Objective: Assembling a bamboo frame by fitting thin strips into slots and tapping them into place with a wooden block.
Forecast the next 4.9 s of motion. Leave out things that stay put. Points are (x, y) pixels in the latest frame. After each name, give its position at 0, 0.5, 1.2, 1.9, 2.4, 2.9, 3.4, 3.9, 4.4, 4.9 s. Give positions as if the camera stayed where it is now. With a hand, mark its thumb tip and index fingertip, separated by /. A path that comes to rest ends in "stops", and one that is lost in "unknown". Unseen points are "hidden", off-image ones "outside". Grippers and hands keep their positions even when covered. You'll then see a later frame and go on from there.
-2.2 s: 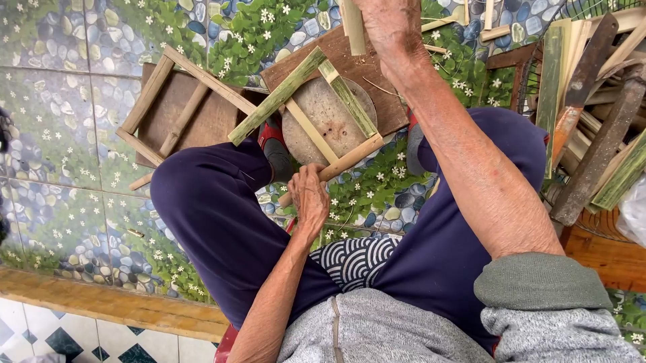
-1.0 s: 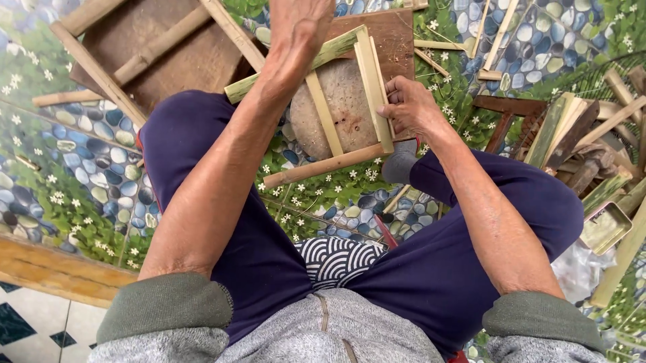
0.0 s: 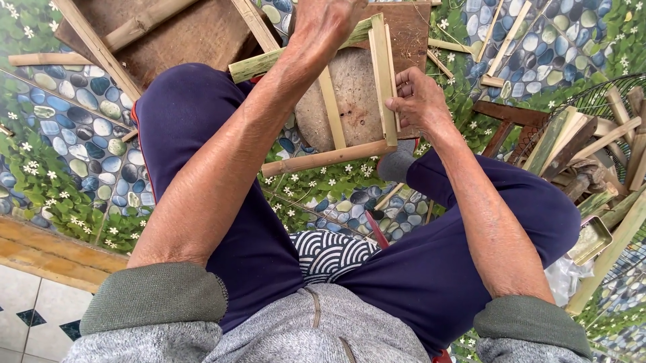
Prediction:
green bamboo slat with tenon ends: (385, 81) (385, 73) (401, 37) (400, 34) (398, 31) (422, 24) outside outside outside outside
left hand: outside outside (408, 31)/(401, 28) (413, 8)/(425, 18) outside outside (415, 4)/outside (408, 3)/outside outside outside
right hand: (384, 101)/(394, 87) (390, 94)/(397, 82) (401, 41)/(416, 29) (402, 51)/(394, 31) (396, 55)/(393, 57) (417, 43)/(421, 35) (424, 28)/(429, 25) (418, 21)/(419, 18) (418, 14)/(412, 2) outside

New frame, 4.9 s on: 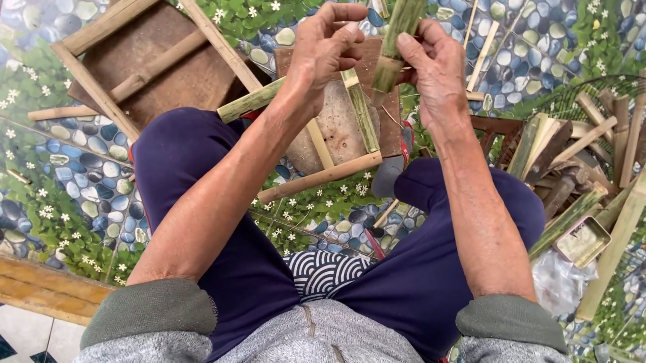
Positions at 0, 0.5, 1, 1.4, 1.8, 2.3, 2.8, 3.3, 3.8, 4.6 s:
green and tan bamboo frame: (314, 131) (314, 131) (314, 131) (314, 131) (314, 131) (314, 131) (315, 130) (329, 105) (306, 21) (112, 52)
green bamboo slat with tenon ends: (402, 25) (398, 27) (351, 26) (330, 51) (329, 53) (359, 31) (420, 40) (416, 37) (436, 31) (415, 46)
left hand: (352, 32)/(361, 15) (361, 39)/(367, 26) (356, 37)/(357, 38) (336, 59)/(336, 54) (331, 61)/(333, 52) (354, 27)/(367, 31) (318, 135)/(328, 124) (326, 109)/(343, 113) (307, 18)/(320, 16) (119, 50)/(133, 52)
right hand: (397, 39)/(396, 25) (395, 40)/(393, 26) (349, 66)/(349, 52) (338, 86)/(336, 79) (345, 81)/(346, 74) (362, 55)/(358, 47) (428, 18)/(438, 19) (422, 26)/(429, 3) (454, 7)/(449, 5) (426, 21)/(460, 13)

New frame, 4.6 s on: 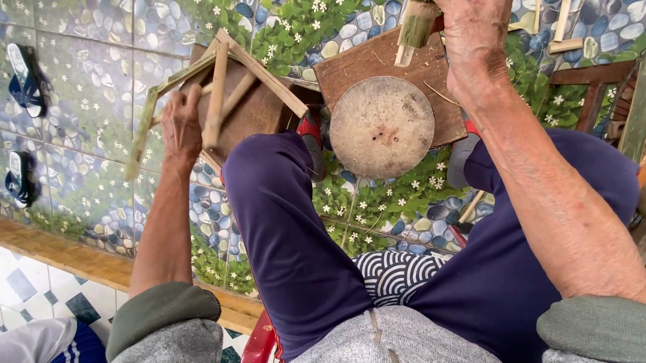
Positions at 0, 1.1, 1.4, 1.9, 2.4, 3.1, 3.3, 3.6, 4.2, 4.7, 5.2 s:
green and tan bamboo frame: (182, 105) (211, 116) stops
green bamboo slat with tenon ends: (419, 16) (369, 7) outside outside outside outside outside (349, 1) outside outside outside
bunch of split bamboo strips: (624, 101) (624, 101) (624, 101) (624, 101) (624, 101) (624, 101) outside outside (436, 9) outside outside
left hand: (188, 102)/(197, 100) (377, 20)/(377, 8) (376, 6)/(373, 13) outside outside outside outside outside (352, 14)/(361, 25) (345, 8)/(351, 20) (343, 14)/(347, 27)
right hand: outside (372, 39)/(374, 15) (406, 27)/(410, 1) outside outside (618, 139)/outside (627, 137)/outside outside (446, 34)/outside (446, 23)/outside (463, 18)/outside

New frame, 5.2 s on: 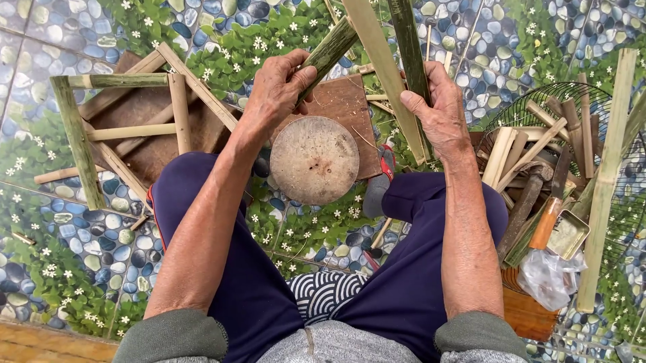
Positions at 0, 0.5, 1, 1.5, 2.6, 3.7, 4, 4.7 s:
green bamboo slat with tenon ends: (325, 56) (318, 58) (315, 60) (302, 54) (297, 57) (348, 71) (347, 72) (342, 68)
bunch of split bamboo strips: (397, 71) (398, 79) (390, 78) (389, 83) (348, 126) (373, 126) stops
left hand: (315, 67)/(315, 77) (308, 68)/(312, 78) (308, 68)/(308, 81) (298, 59)/(305, 63) (295, 45)/(302, 43) (353, 73)/(356, 66) (352, 74)/(354, 64) (347, 72)/(349, 67)
right hand: (401, 90)/(405, 73) (405, 96)/(408, 78) (397, 96)/(401, 72) (390, 94)/(396, 83) (362, 129)/(365, 110) (354, 89)/(351, 80) (353, 90)/(350, 82) (349, 86)/(345, 75)

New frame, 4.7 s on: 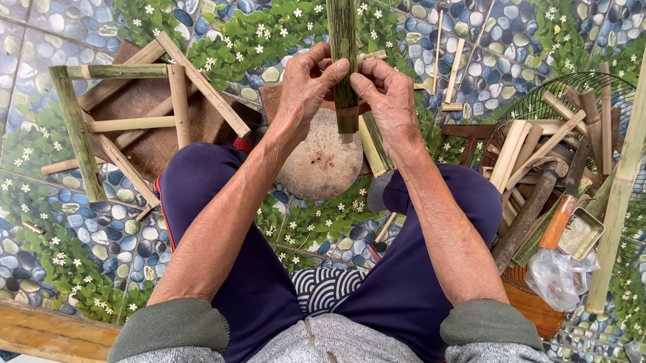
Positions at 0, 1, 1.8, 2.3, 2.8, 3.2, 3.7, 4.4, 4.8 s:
green bamboo slat with tenon ends: (343, 55) (341, 29) (334, 31) (337, 40) (340, 41) (342, 42) (342, 43) (343, 46) (333, 50)
left hand: (348, 60)/(351, 55) (333, 37)/(358, 23) (334, 56)/(343, 47) (335, 56)/(346, 46) (334, 60)/(348, 45) (337, 59)/(347, 49) (338, 60)/(345, 55) (338, 58)/(344, 56) (327, 45)/(336, 44)
right hand: (351, 76)/(347, 64) (356, 66)/(339, 58) (323, 182)/(313, 174) (306, 214)/(315, 194) (304, 216)/(308, 187) stops

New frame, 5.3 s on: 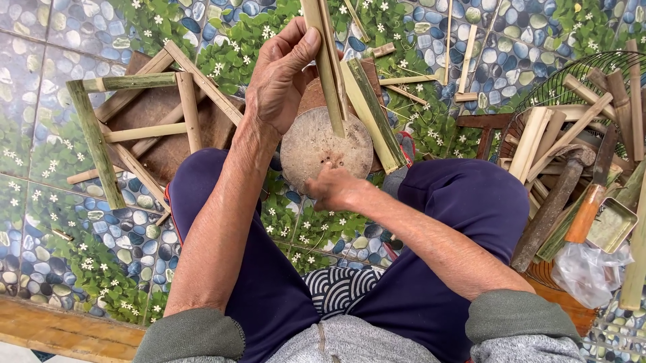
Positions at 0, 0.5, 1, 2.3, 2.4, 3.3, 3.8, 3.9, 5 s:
green bamboo slat with tenon ends: (324, 50) (314, 52) (323, 56) (308, 55) (309, 53) (289, 30) (292, 33) (292, 34) (293, 39)
left hand: (316, 37)/(326, 33) (303, 36)/(313, 40) (315, 40)/(324, 47) (288, 32)/(286, 38) (291, 33)/(287, 42) (299, 37)/(301, 22) (305, 37)/(306, 25) (306, 39)/(306, 26) (304, 43)/(304, 31)
right hand: (312, 210)/(316, 189) (350, 64)/(320, 84) (326, 89)/(316, 81) (312, 93)/(327, 48) (320, 84)/(328, 47) (329, 82)/(331, 47) (327, 85)/(328, 54) (327, 86)/(327, 58) (328, 88)/(327, 61)

